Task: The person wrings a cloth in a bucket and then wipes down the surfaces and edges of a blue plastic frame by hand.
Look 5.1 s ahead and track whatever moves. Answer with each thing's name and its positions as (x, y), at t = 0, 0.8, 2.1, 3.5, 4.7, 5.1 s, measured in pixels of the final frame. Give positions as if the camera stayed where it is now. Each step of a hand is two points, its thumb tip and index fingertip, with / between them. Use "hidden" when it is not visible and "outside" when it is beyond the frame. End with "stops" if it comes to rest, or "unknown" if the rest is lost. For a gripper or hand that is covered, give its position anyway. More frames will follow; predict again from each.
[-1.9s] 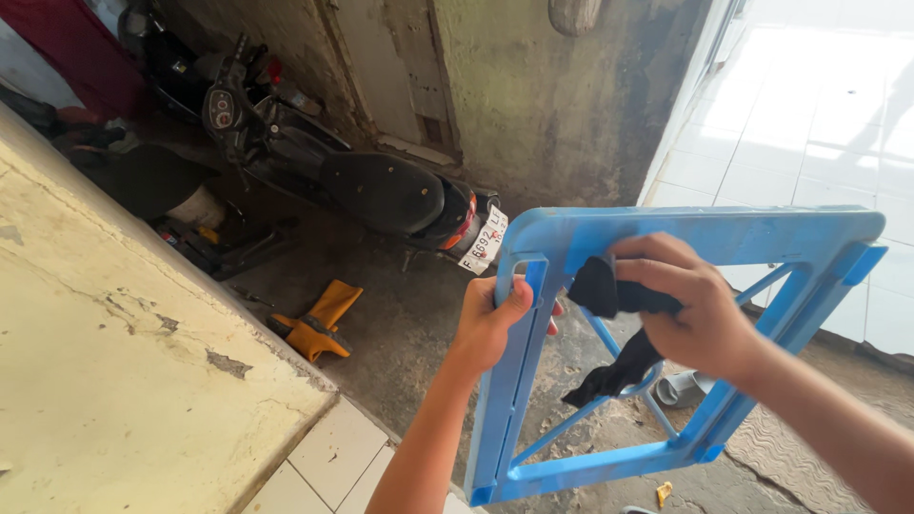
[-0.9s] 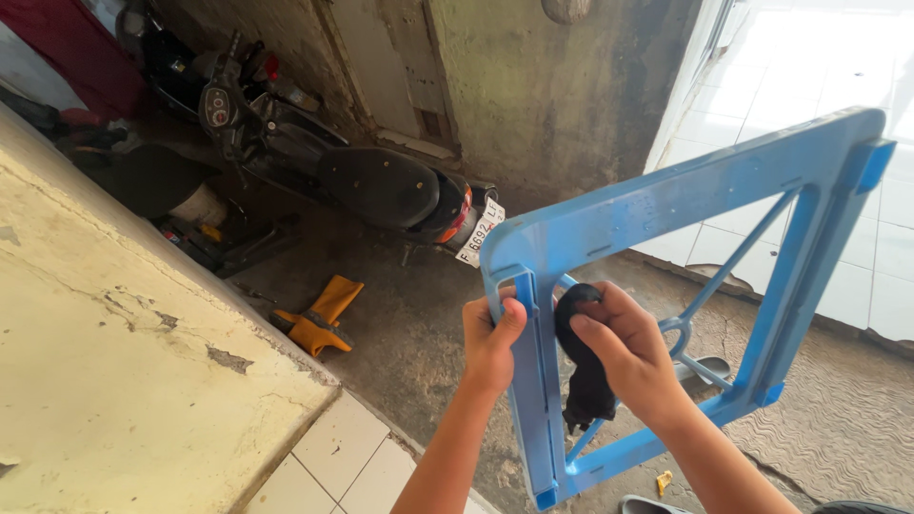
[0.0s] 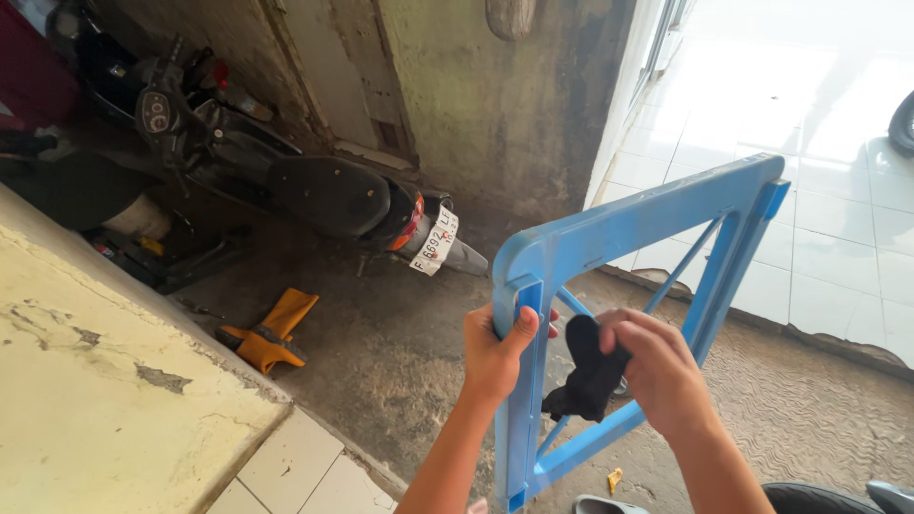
blue plastic frame: (617, 351) (627, 326) (612, 351) (631, 356) (629, 352) (609, 336)
black cloth: (587, 371) (549, 374) (540, 370) (531, 342) (529, 347) (514, 361)
left hand: (533, 309)/(547, 305) (496, 357)/(517, 343) (497, 357)/(501, 356) (475, 342)/(488, 321) (451, 347)/(476, 322) (446, 347)/(481, 323)
right hand: (625, 329)/(611, 346) (532, 360)/(537, 340) (518, 353)/(524, 334) (498, 330)/(511, 315) (494, 338)/(503, 324) (484, 363)/(495, 349)

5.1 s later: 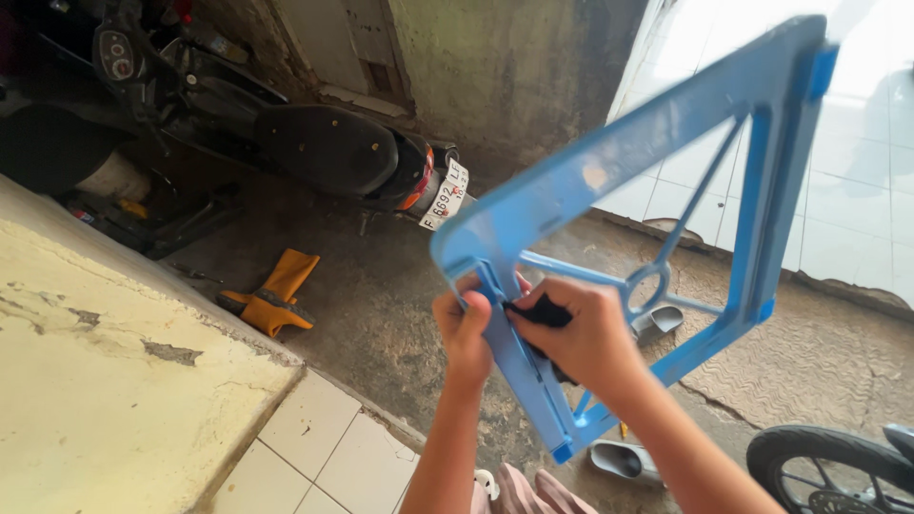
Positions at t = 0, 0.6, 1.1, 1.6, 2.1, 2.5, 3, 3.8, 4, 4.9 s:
blue plastic frame: (646, 288) (661, 281) (676, 290) (674, 291) (645, 282) (624, 270) (628, 263) (629, 290) (634, 305) (628, 294)
black cloth: (544, 317) (565, 326) (573, 324) (576, 329) (556, 330) (553, 351) (561, 358) (554, 321) (553, 331) (562, 379)
left hand: (473, 305)/(505, 281) (507, 302)/(536, 283) (508, 308)/(539, 285) (511, 307)/(541, 282) (481, 307)/(516, 281) (458, 300)/(495, 272) (450, 293)/(490, 265) (499, 301)/(524, 291) (497, 304)/(523, 296) (459, 301)/(496, 283)
right hand: (512, 320)/(523, 305) (536, 307)/(549, 302) (543, 316)/(560, 308) (546, 315)/(561, 311) (525, 323)/(538, 316) (525, 344)/(538, 338) (531, 349)/(542, 344) (525, 307)/(541, 306) (523, 316)/(535, 315) (532, 373)/(544, 369)

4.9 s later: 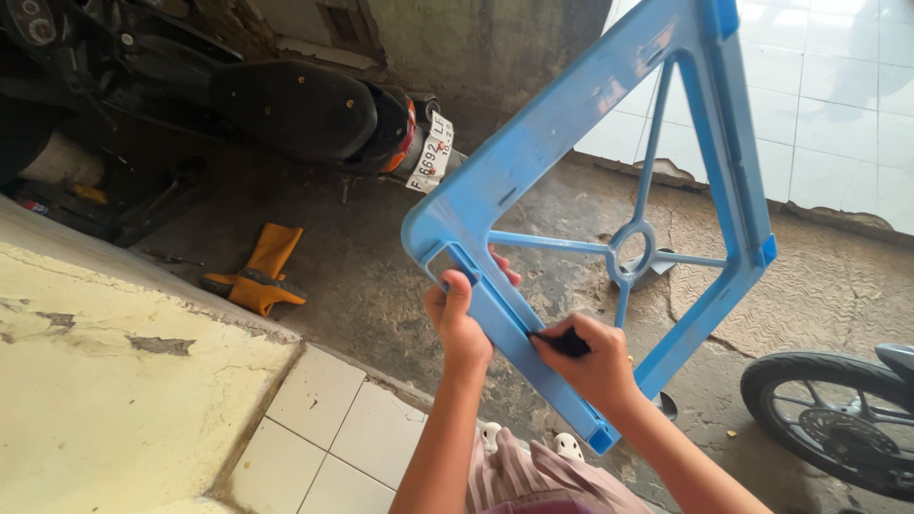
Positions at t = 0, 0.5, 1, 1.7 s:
blue plastic frame: (630, 251) (623, 261) (635, 295) (613, 266)
black cloth: (566, 343) (567, 342) (588, 286) (593, 227)
left hand: (451, 277)/(488, 251) (487, 284)/(514, 263) (528, 301)/(545, 284) (470, 293)/(504, 269)
right hand: (534, 340)/(546, 335) (538, 339)/(551, 332) (566, 145)/(573, 138) (643, 146)/(656, 139)

